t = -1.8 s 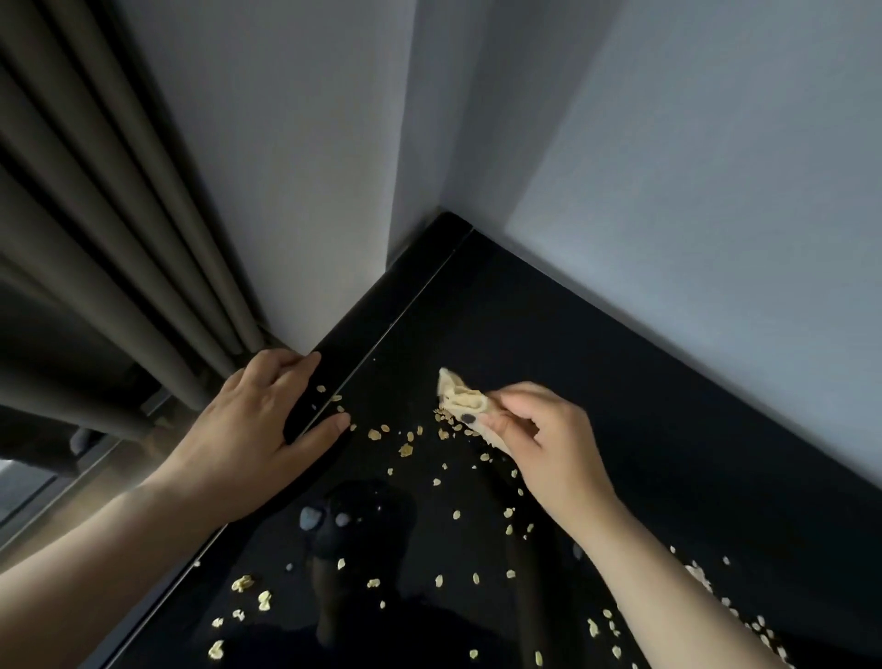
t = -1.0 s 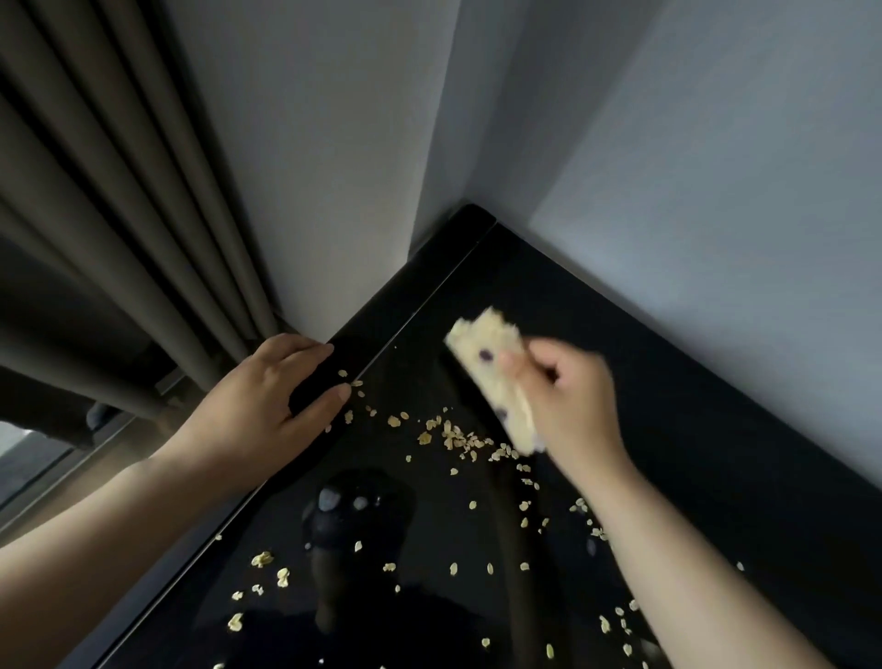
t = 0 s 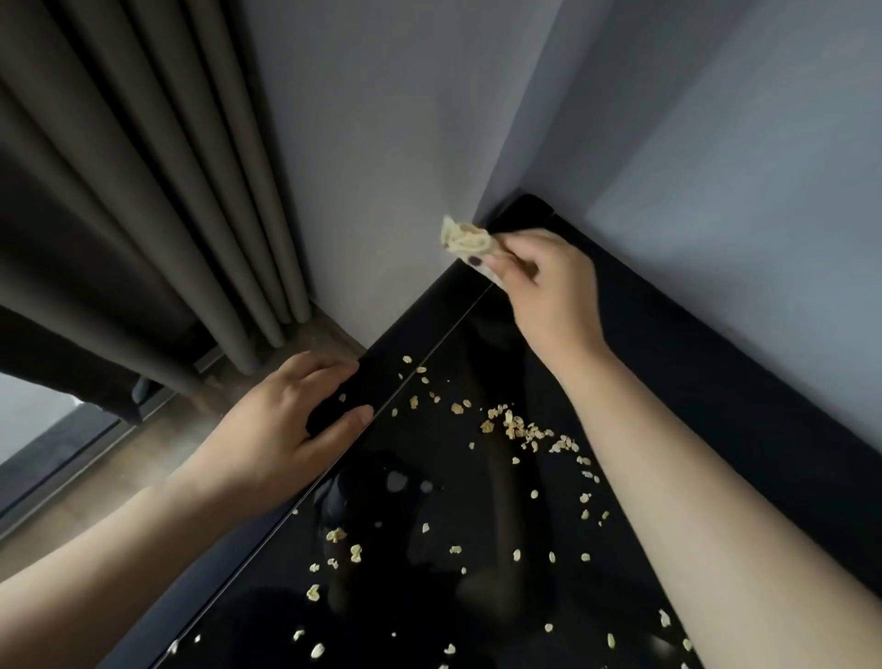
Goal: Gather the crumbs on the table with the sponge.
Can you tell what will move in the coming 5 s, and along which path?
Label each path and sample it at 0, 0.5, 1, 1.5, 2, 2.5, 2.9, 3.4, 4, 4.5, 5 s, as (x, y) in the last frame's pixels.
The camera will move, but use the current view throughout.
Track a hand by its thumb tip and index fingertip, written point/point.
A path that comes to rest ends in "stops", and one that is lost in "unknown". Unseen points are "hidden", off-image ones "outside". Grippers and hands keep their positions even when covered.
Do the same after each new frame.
folded pale yellow sponge cloth: (469, 244) (415, 448) (444, 283) (428, 360) (319, 482) (322, 360) (279, 596) (229, 483) (116, 502) outside (194, 599)
oat flake crumbs: (531, 435) (463, 496) (485, 523) (485, 523) (529, 500) (535, 472) (535, 507) (533, 499) stops
left hand: (374, 410)/(364, 364) (321, 479)/(318, 390) (336, 516)/(295, 422) (298, 529)/(287, 424) (239, 563)/(252, 463) (213, 564)/(231, 465) (152, 620)/(198, 513) (82, 668)/(162, 569) outside outside outside/(30, 622)
right hand: (490, 255)/(484, 247) (439, 448)/(425, 430) (457, 295)/(455, 280) (448, 362)/(437, 345) (367, 495)/(341, 483) (340, 367)/(342, 354) (318, 597)/(291, 595) (259, 497)/(248, 481) (152, 516)/(141, 507) outside (234, 602)/(210, 594)

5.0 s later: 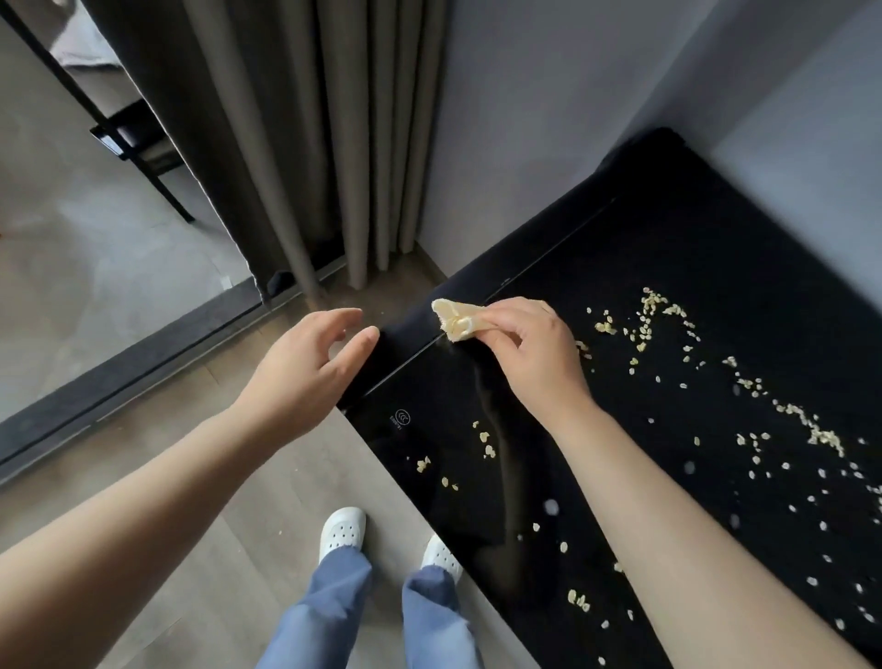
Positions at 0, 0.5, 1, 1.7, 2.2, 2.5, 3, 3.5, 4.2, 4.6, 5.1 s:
folded pale yellow sponge cloth: (458, 319) (574, 305) (560, 339) (638, 267) (715, 303) (664, 234) (696, 375) (697, 340) (673, 412) (471, 427) (496, 447)
oat flake crumbs: (655, 345) (655, 345) (693, 374) (632, 413) (677, 429) (677, 429) (682, 421) (742, 454) (742, 454) (742, 454) (679, 428)
left hand: (373, 325)/(367, 309) (475, 307)/(453, 280) (484, 322)/(456, 281) (583, 337)/(552, 294) (582, 344)/(545, 302) (591, 349)/(553, 306) (579, 343)/(543, 301) (585, 345)/(547, 300) (530, 350)/(500, 315) (377, 358)/(370, 326) (379, 347)/(384, 313)
right hand: (481, 326)/(467, 319) (599, 303)/(584, 291) (584, 358)/(572, 352) (651, 282)/(647, 272) (733, 301)/(721, 297) (679, 240)/(673, 232) (716, 379)/(708, 369) (715, 358)/(711, 344) (691, 393)/(673, 389) (484, 417)/(481, 412) (502, 447)/(511, 437)

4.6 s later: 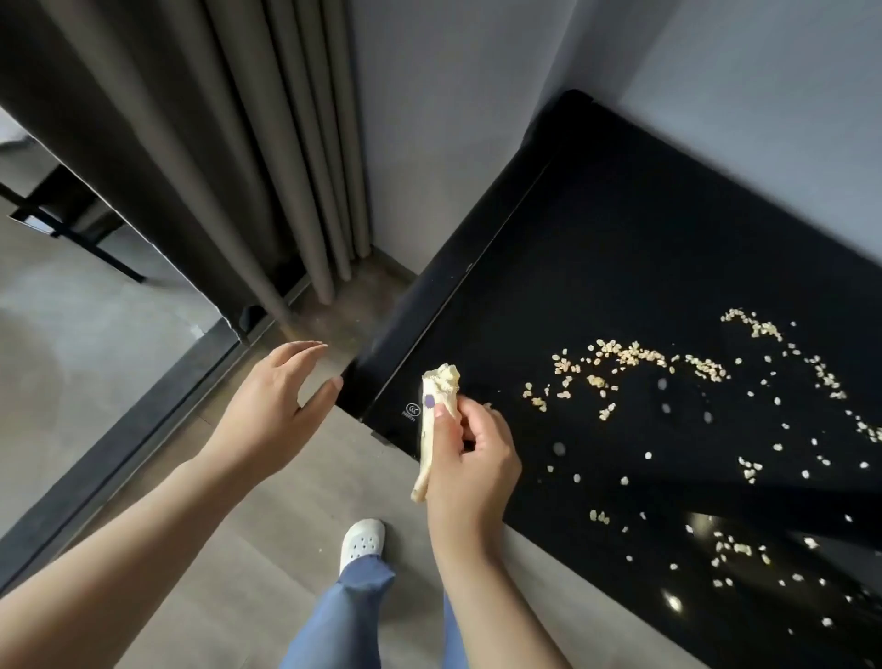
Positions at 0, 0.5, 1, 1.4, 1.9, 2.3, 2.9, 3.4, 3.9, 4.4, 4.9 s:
folded pale yellow sponge cloth: (436, 417) (467, 426) (452, 397) (478, 397) (422, 415) (533, 419) (422, 281) (468, 341) (508, 319) (403, 288) (477, 307)
oat flake crumbs: (648, 361) (625, 362) (650, 381) (649, 388) (638, 381) (630, 385) (622, 372) (603, 364) (624, 371) (607, 371) (600, 370)
left hand: (337, 379)/(324, 350) (337, 369)/(333, 335) (377, 375)/(372, 340) (370, 369)/(372, 339) (355, 369)/(364, 341) (354, 369)/(360, 340) (333, 355)/(344, 339) (356, 346)/(364, 325) (357, 351)/(365, 330) (342, 360)/(355, 343) (341, 354)/(354, 332)
right hand: (444, 405)/(441, 401) (472, 424)/(478, 414) (454, 407)/(460, 393) (468, 410)/(478, 394) (425, 413)/(428, 405) (531, 419)/(535, 412) (427, 266)/(427, 274) (476, 318)/(481, 351) (520, 303)/(516, 319) (397, 270)/(397, 279) (488, 294)/(488, 292)

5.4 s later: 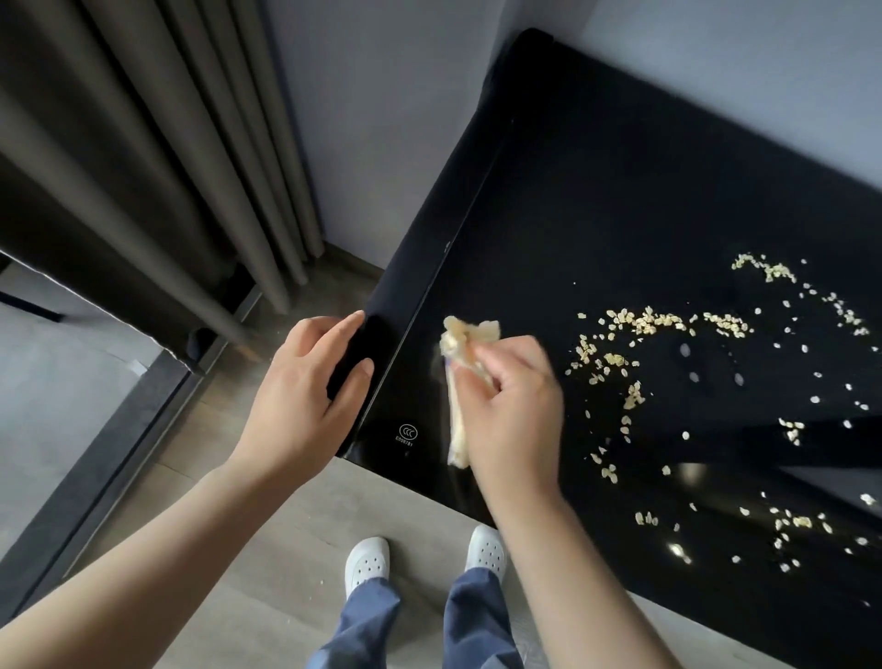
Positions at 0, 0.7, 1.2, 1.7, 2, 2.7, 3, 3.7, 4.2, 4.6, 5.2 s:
folded pale yellow sponge cloth: (459, 372) (499, 424) (599, 416) (542, 393) (601, 374) (589, 324) (569, 287) (569, 389) (732, 452) (586, 479) (715, 494)
oat flake crumbs: (675, 328) (675, 328) (722, 341) (737, 343) (752, 344) (773, 318) (768, 320) (826, 351) (829, 389) outside outside
left hand: (366, 360)/(362, 316) (395, 376)/(391, 332) (431, 368)/(418, 322) (449, 341)/(436, 299) (448, 343)/(438, 299) (444, 344)/(437, 298) (446, 338)/(439, 293) (448, 332)/(436, 286) (447, 330)/(438, 283) (466, 360)/(460, 318) (564, 409)/(561, 369)
right hand: (460, 359)/(458, 364) (500, 409)/(500, 415) (608, 388)/(604, 403) (537, 389)/(543, 384) (605, 358)/(609, 350) (592, 307)/(594, 304) (570, 275)/(572, 268) (563, 378)/(570, 367) (739, 442)/(747, 429) (579, 474)/(588, 461) (726, 482)/(733, 469)

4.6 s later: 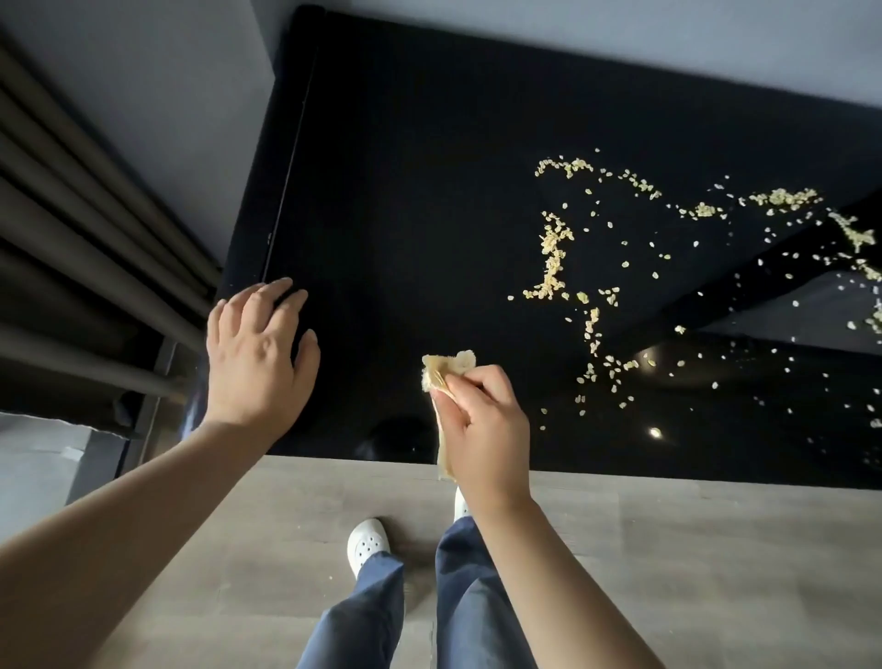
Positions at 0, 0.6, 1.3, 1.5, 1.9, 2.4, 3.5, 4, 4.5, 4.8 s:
folded pale yellow sponge cloth: (442, 393) (542, 367) (645, 323) (547, 309) (552, 271) (533, 249) (476, 150) (652, 233) (556, 134) (658, 203)
oat flake crumbs: (634, 262) (664, 272) (698, 247) (708, 252) (694, 267) (682, 289) (682, 289) (728, 226) (709, 217) (738, 213)
left hand: (305, 331)/(294, 296) (408, 343)/(402, 310) (413, 342)/(406, 307) (412, 346)/(406, 312) (416, 342)/(409, 307) (432, 294)/(414, 282) (439, 224)/(430, 209) (461, 196)/(452, 189) (483, 189)/(474, 176) (481, 195)/(468, 181)
right hand: (434, 391)/(441, 378) (546, 354)/(551, 341) (650, 313)/(649, 303) (548, 297)/(546, 284) (551, 264)/(547, 256) (528, 237)/(529, 230) (476, 133)/(482, 134) (660, 220)/(666, 214) (560, 113)/(563, 115) (672, 189)/(675, 186)

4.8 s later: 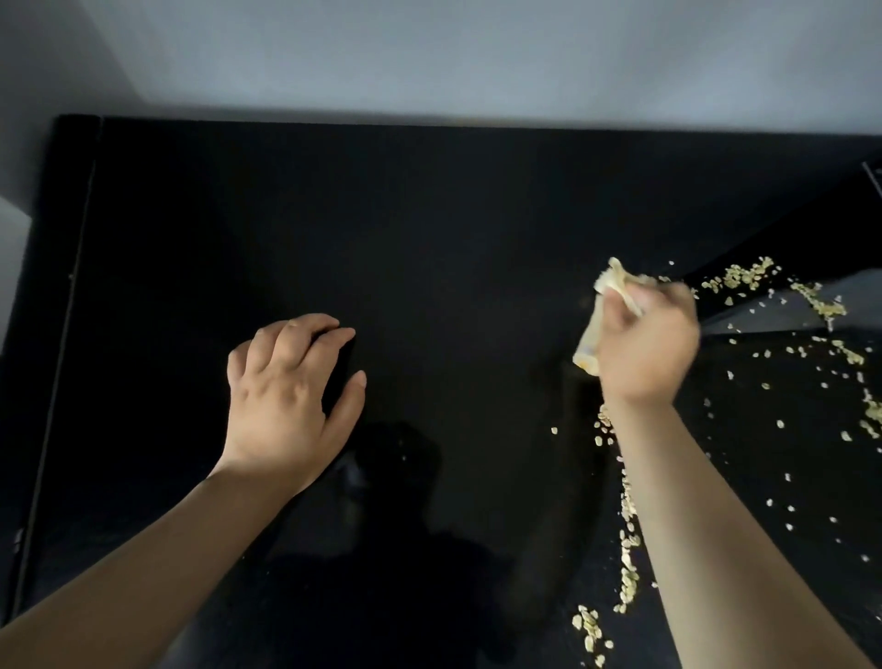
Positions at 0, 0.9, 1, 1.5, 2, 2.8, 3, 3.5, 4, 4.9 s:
folded pale yellow sponge cloth: (601, 310) (648, 405) (675, 421) (536, 644) (748, 572) (746, 646) (771, 660) (671, 533) (651, 505) (656, 379)
oat flake crumbs: (710, 352) (796, 427) (818, 441) outside (863, 478) (850, 471) outside outside outside outside
left hand: (359, 373)/(343, 338) (435, 442)/(408, 387) (454, 467)/(427, 410) (443, 605)/(417, 518) (468, 601)/(459, 522) (462, 613)/(443, 536) (470, 612)/(454, 538) (479, 601)/(450, 523) (528, 542)/(491, 479) (600, 460)/(561, 410)
right hand: (615, 295)/(618, 285) (651, 391)/(652, 368) (682, 402)/(682, 383) (528, 642)/(527, 601) (748, 563)/(754, 536) (749, 641)/(746, 610) (776, 640)/(769, 602) (670, 524)/(658, 500) (649, 499)/(640, 476) (653, 376)/(653, 364)

